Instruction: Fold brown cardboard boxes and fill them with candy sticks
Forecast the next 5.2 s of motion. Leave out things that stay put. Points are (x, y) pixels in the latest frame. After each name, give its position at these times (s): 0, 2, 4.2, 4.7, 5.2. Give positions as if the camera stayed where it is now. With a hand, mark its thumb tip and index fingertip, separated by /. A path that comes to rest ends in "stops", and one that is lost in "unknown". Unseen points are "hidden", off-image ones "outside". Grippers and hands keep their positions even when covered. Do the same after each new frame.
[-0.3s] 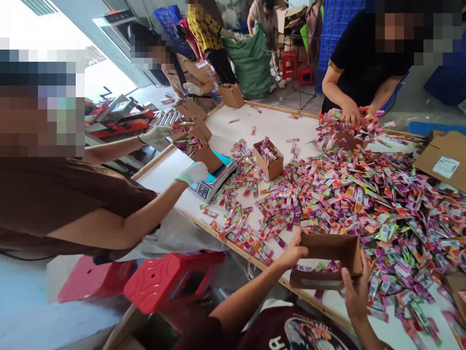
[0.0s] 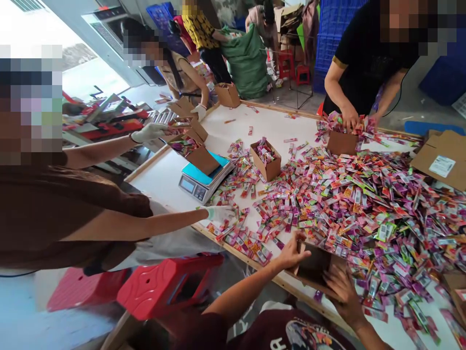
brown cardboard box with white label: (321, 267) (271, 228) (315, 240) (313, 248) (315, 245)
handful of wrapped candy sticks: hidden hidden hidden (383, 228) (338, 230)
left hand: (310, 251)/(305, 236) (264, 239)/(263, 233) (318, 254)/(320, 257) (326, 252)/(322, 255) (297, 234)/(298, 235)
right hand: (324, 295)/(323, 280) (296, 212)/(297, 209) (334, 259)/(329, 251) (370, 228)/(375, 225) (347, 241)/(342, 235)

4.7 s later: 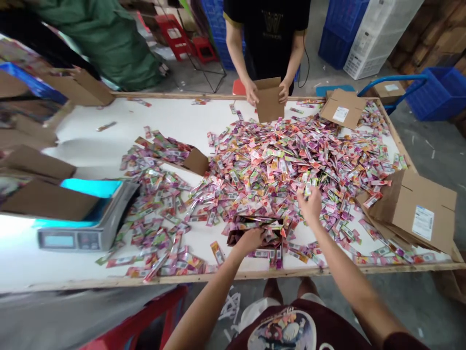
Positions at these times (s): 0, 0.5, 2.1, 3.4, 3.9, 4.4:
brown cardboard box with white label: (255, 233) (260, 229) (155, 254) stops
brown cardboard box with white label: (425, 214) (425, 214) (425, 214) (365, 244) (280, 256) (251, 248)
handful of wrapped candy sticks: (307, 187) (270, 206) hidden hidden hidden hidden
left hand: (268, 230)/(266, 234) (238, 228)/(241, 228) (220, 255)/(214, 241) (360, 242)/(346, 212) (243, 236)/(237, 232) unknown
right hand: (297, 191)/(302, 186) (279, 212)/(275, 209) (386, 225)/(403, 231) (430, 214)/(412, 212) (310, 250)/(304, 234) (263, 270)/(262, 236)

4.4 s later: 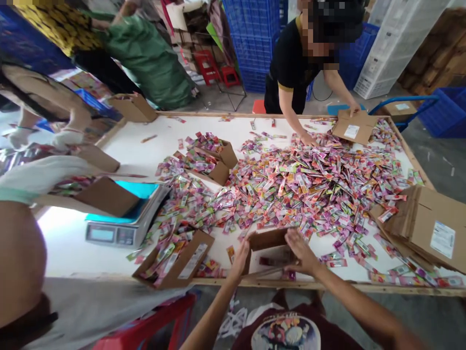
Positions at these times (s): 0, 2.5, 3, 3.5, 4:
brown cardboard box with white label: (271, 253) (248, 233) (257, 236) (251, 239) (265, 231)
right hand: (281, 276)/(280, 242) (271, 221)/(272, 221) (268, 216)/(266, 219) (259, 251)/(260, 245) (283, 235)/(284, 221)

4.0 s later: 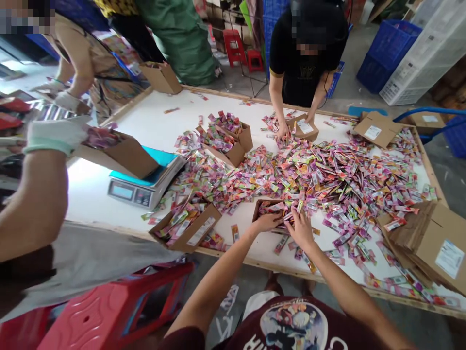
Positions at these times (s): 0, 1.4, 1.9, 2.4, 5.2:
brown cardboard box with white label: (272, 216) (233, 226) (184, 226) (185, 230) (192, 227)
brown cardboard box with white label: (443, 249) hidden hidden hidden (419, 247)
small bunch of wrapped candy sticks: hidden (287, 189) (291, 206) (326, 222) hidden
left hand: (280, 222)/(283, 220) (207, 244)/(214, 238) (177, 234)/(161, 225) (182, 205)/(184, 203) (400, 213)/(377, 191)
right hand: (289, 223)/(291, 210) (290, 190)/(288, 188) (289, 209)/(289, 206) (326, 224)/(325, 221) outside

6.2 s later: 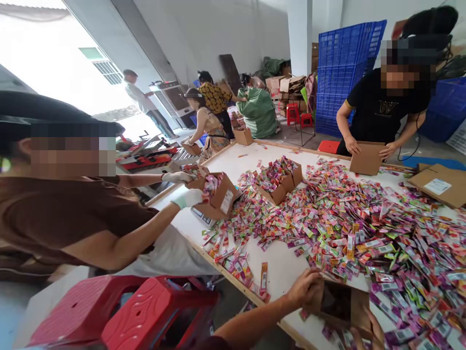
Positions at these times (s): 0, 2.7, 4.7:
brown cardboard box with white label: (341, 306) (291, 254) (295, 264)
left hand: (320, 293)/(326, 280) (285, 260)/(271, 249) (291, 270)/(291, 270)
right hand: (351, 324)/(353, 311) (293, 250)/(292, 246) (324, 221)/(324, 222)

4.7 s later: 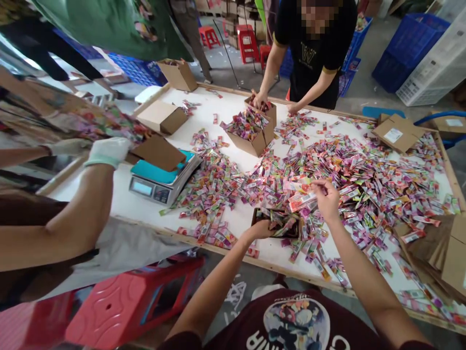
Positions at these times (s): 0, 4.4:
brown cardboard box with white label: (277, 224) (207, 222)
brown cardboard box with white label: (455, 258) (320, 260)
left hand: (274, 230)/(274, 229) (296, 234)/(300, 230)
right hand: (310, 184)/(308, 184) (331, 268)/(326, 248)

